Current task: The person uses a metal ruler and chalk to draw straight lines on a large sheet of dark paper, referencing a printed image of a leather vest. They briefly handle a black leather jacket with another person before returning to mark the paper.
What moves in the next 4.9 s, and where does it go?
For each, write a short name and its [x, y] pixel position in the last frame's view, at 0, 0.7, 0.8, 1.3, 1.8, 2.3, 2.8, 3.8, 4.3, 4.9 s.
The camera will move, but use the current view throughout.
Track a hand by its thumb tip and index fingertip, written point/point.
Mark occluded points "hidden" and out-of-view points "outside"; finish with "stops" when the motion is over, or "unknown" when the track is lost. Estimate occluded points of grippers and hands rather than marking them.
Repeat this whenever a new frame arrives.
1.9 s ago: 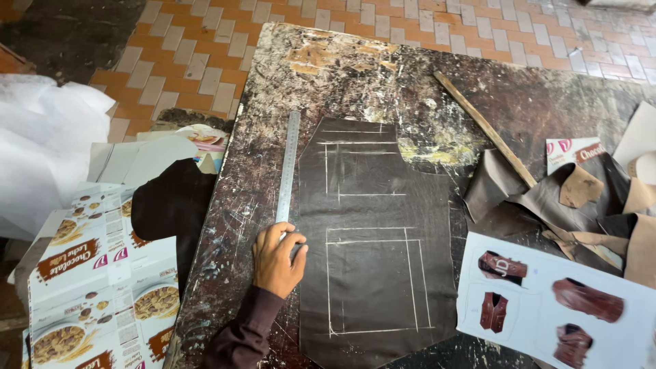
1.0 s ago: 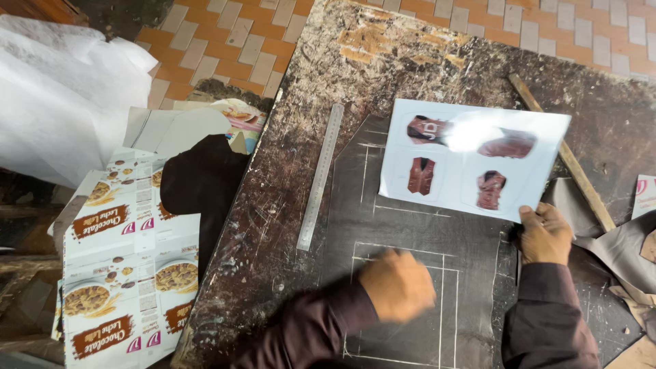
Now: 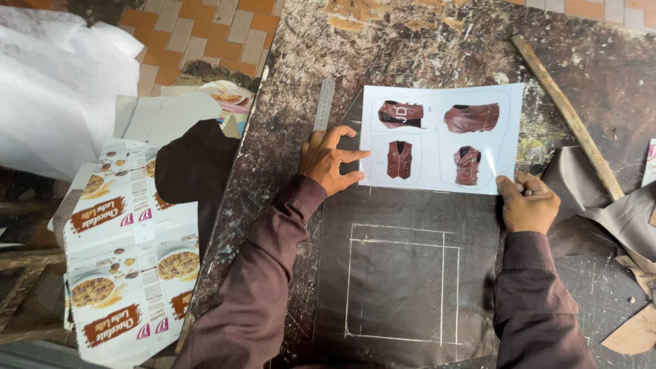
printed sheet of vest photos: [439, 137] [438, 139] [436, 138] [436, 140] [440, 140] [436, 140] [432, 139] [431, 140] [429, 140] [459, 136]
piece of tailor's chalk: hidden hidden hidden hidden hidden hidden [528, 184] [360, 186] [503, 201] hidden
left hand: [360, 180]/[367, 158] [357, 182]/[365, 156] [357, 182]/[365, 155] [357, 182]/[365, 156] [357, 183]/[365, 155] [357, 184]/[366, 155] [359, 170]/[365, 152] [360, 168]/[373, 142] [356, 179]/[374, 143] [359, 183]/[361, 144]
right hand: [501, 182]/[509, 177] [497, 182]/[508, 178] [497, 183]/[506, 178] [497, 182]/[509, 181] [498, 181]/[509, 181] [496, 181]/[508, 179] [507, 181]/[531, 169] [364, 189]/[360, 182] [516, 187]/[521, 176] [528, 184]/[527, 184]

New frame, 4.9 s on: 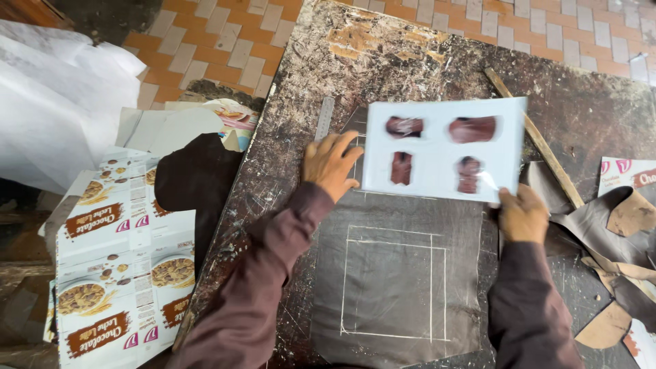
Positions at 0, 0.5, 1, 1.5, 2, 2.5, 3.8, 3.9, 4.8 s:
metal ruler: [322, 131] [322, 131] [330, 168] [332, 171] [311, 174] [333, 186] [374, 218] [384, 234] [357, 253]
printed sheet of vest photos: [443, 150] [557, 217] [551, 221] [549, 220] [547, 218] [538, 218] [538, 218] [538, 218] [532, 218]
left hand: [356, 187]/[358, 151] [310, 211]/[288, 201] [316, 206]/[297, 200] [318, 203]/[303, 195] [285, 201]/[285, 190] [298, 191]/[307, 180] [320, 235]/[325, 224] [325, 245]/[331, 235] [319, 270]/[322, 244]
right hand: [503, 190]/[503, 191] [569, 282]/[567, 292] [572, 287]/[572, 288] [568, 288]/[565, 291] [567, 288]/[564, 296] [432, 222]/[433, 205] [384, 264]/[391, 253] [405, 256]/[424, 243] [584, 270]/[608, 283]

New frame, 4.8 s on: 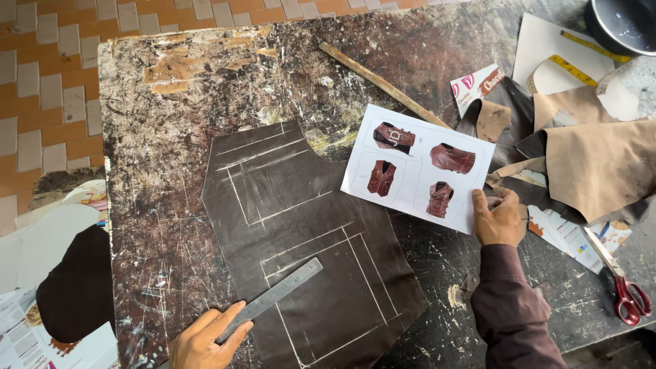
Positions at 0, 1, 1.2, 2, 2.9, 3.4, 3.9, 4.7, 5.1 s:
metal ruler: [254, 309] [208, 253] [206, 238] [220, 230] [231, 227] [229, 228] [230, 227] [212, 184] [213, 178]
piece of tailor's chalk: [494, 201] [486, 236] [486, 235] hidden [449, 232] [330, 200] [307, 194] [320, 207] [319, 209]
left hand: [249, 325]/[240, 297] [192, 281]/[190, 256] [198, 254]/[202, 235] [210, 242]/[217, 232] [231, 234]/[219, 230] [230, 236]/[227, 225] [231, 236]/[225, 225] [214, 194]/[208, 183] [213, 186]/[209, 177]
right hand: [475, 191]/[497, 191] [472, 233]/[488, 226] [476, 236]/[488, 228] [465, 230]/[477, 220] [442, 233]/[450, 220] [330, 201]/[335, 188] [302, 192]/[310, 187] [320, 208]/[325, 203] [319, 211]/[324, 204]

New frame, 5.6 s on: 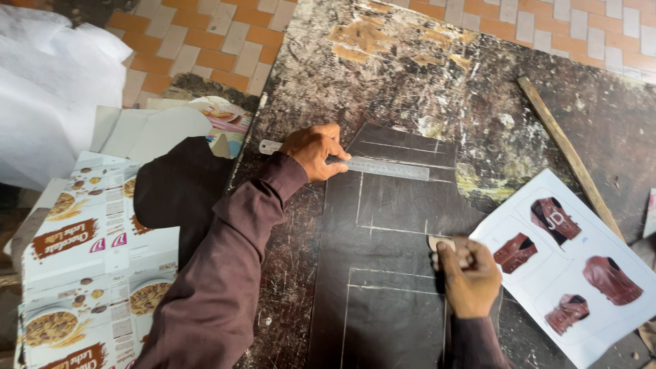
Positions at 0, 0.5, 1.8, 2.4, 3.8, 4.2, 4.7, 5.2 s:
metal ruler: [348, 163] [348, 163] [414, 211] [424, 204] [422, 205] [422, 208] [423, 213] hidden
piece of tailor's chalk: [441, 244] [442, 172] [461, 287] [427, 314] [439, 174] [446, 277] [441, 352] outside
left hand: [344, 169]/[343, 159] [345, 171]/[344, 161] [411, 245]/[420, 168] [417, 238]/[426, 164] [417, 238]/[425, 164] [415, 238]/[428, 169] [413, 226]/[430, 233] [342, 294]/[370, 282]
right hand: [444, 245]/[453, 241] [439, 171]/[447, 174] [465, 292]/[472, 285] [425, 315]/[434, 273] [439, 167]/[440, 165] [450, 279]/[446, 267] [437, 351]/[432, 351] outside

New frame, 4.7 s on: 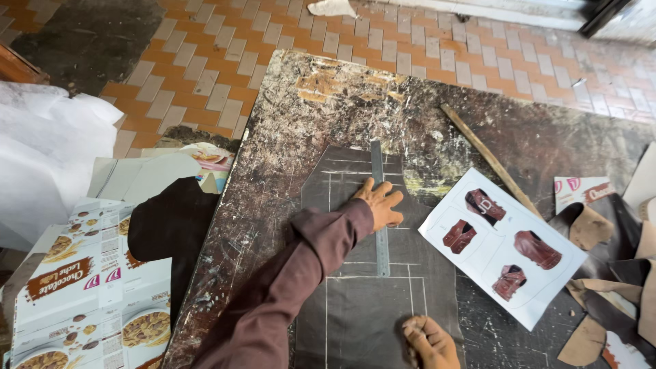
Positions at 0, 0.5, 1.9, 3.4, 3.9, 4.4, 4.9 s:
metal ruler: [380, 210] hidden [273, 284] [275, 280] [268, 286] [289, 285] [338, 290]
piece of tailor's chalk: [412, 330] outside hidden hidden hidden hidden hidden
left hand: [374, 221]/[389, 226] [315, 268]/[336, 255] [284, 292]/[261, 268] [285, 293]/[265, 269] [283, 292]/[263, 269] [295, 293]/[286, 275] [384, 319]/[391, 317]
right hand: [409, 329]/[405, 331] outside [504, 359]/[522, 358] [510, 362]/[544, 368] [505, 358]/[519, 364] [506, 358]/[521, 361] [393, 350]/[395, 344]

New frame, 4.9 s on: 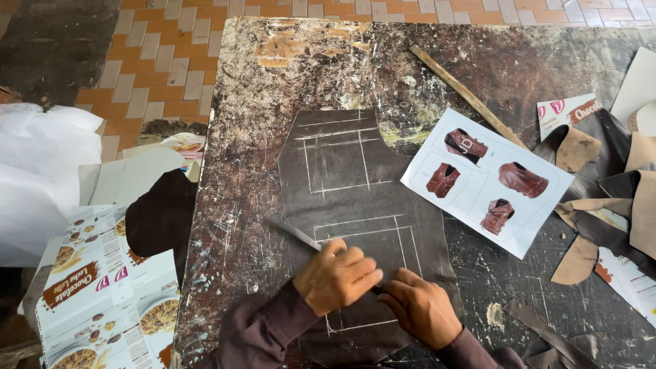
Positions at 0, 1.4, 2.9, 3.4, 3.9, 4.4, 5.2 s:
metal ruler: [323, 251] [375, 258] [311, 271] [307, 270] [294, 264] [285, 259] [302, 268]
left hand: [370, 270]/[377, 268] [313, 293]/[289, 296] [275, 256]/[254, 235] [275, 252]/[253, 232] [273, 254]/[256, 229] [271, 255]/[253, 230] [285, 256]/[254, 228]
right hand: [382, 297]/[385, 292] [433, 322]/[429, 332] [363, 315]/[371, 291] [357, 317]/[360, 290] [325, 267]/[296, 250] [306, 250]/[280, 232] [339, 306]/[340, 282]

